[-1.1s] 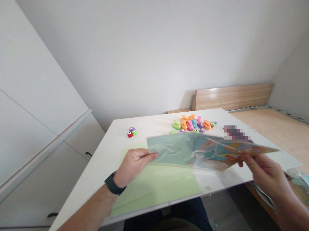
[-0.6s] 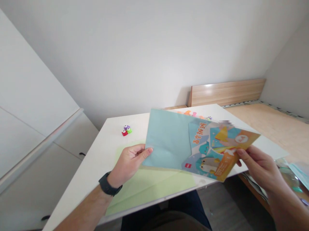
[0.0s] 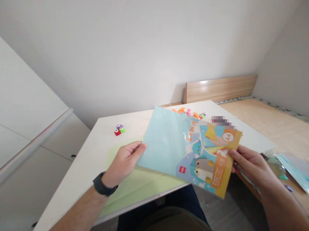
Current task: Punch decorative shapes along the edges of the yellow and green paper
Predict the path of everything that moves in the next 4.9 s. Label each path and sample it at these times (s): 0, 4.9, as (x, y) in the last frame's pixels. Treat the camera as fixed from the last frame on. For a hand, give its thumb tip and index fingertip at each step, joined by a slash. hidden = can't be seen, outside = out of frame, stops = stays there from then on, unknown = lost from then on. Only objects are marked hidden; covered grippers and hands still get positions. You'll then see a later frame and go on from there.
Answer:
left hand: (147, 147)/(147, 154) (137, 153)/(139, 151)

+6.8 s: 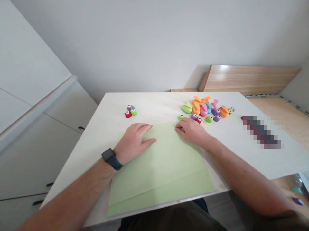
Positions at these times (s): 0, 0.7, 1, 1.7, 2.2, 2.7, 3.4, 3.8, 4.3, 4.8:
left hand: (156, 140)/(153, 128) (155, 140)/(152, 128) (155, 140)/(152, 128) (155, 140)/(152, 128) (155, 141)/(153, 129) (156, 144)/(156, 129) (157, 145)/(157, 129) (157, 147)/(157, 131) (158, 148)/(158, 131) (156, 144)/(155, 128)
right hand: (178, 128)/(177, 130) (197, 114)/(199, 119) (199, 113)/(202, 118) (205, 113)/(205, 117) (199, 114)/(201, 118) (198, 112)/(197, 111) (193, 117)/(192, 117) (184, 129)/(182, 122) (185, 132)/(182, 125) (186, 134)/(185, 131)

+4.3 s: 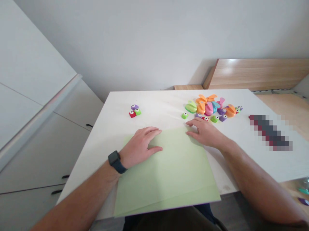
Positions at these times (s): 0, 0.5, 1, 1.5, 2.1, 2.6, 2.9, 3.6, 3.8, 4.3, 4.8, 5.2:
stack of light green paper sheets: (165, 167) (165, 166) (168, 166) (169, 169) (169, 170) (174, 150) (174, 152) (175, 157) stops
left hand: (162, 148)/(162, 132) (160, 145)/(159, 129) (154, 137)/(154, 133) (152, 143)/(147, 136) (153, 142)/(149, 140) (144, 130)/(142, 127) (143, 130)/(142, 126) (144, 129)/(144, 127) (144, 132)/(144, 130) (143, 135)/(144, 128) (143, 132)/(144, 128) (143, 133)/(141, 130)
right hand: (189, 133)/(187, 125) (191, 134)/(190, 132) (195, 133)/(198, 135) (197, 137)/(198, 135) (196, 138)/(197, 134) (201, 126)/(203, 125) stops

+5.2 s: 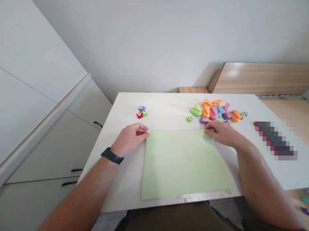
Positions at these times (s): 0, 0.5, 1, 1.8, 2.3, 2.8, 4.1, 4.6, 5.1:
small green clip with cartoon eye: (190, 119) (190, 119) (190, 119) (190, 119) (187, 119) (177, 123) (159, 132) stops
left hand: (150, 134)/(148, 131) (150, 134)/(148, 132) (150, 134)/(149, 133) (151, 135)/(149, 133) (151, 135)/(150, 133) (152, 136)/(152, 135) stops
right hand: (207, 131)/(207, 132) (208, 128)/(208, 129) (212, 119)/(212, 120) (199, 122)/(200, 119) (188, 118)/(189, 118) (177, 125)/(176, 119) (159, 137)/(158, 129) stops

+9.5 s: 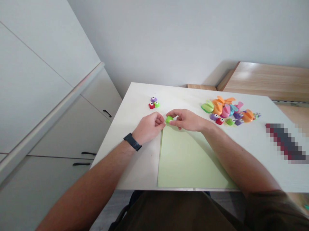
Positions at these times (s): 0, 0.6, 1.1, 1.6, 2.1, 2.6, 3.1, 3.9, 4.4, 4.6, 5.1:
small green clip with cartoon eye: (169, 120) (169, 122) (168, 124) (167, 124) (167, 125) (167, 126) (166, 126) stops
left hand: (166, 125)/(163, 123) (165, 124)/(163, 122) (166, 126)/(163, 122) (165, 125)/(162, 121) (163, 129)/(162, 122) (163, 129)/(162, 123) (163, 129)/(162, 123) (168, 131)/(167, 122) (168, 129)/(166, 123) (165, 128)/(161, 121) (165, 133)/(161, 126)
right hand: (170, 124)/(167, 118) (170, 127)/(167, 120) (168, 128)/(166, 122) (168, 129)/(164, 123) (167, 130)/(164, 124) (167, 131)/(164, 124) (166, 132)/(164, 126) (167, 131)/(165, 129) (166, 129)/(164, 128) (165, 128)/(166, 129) (165, 128)/(163, 124)

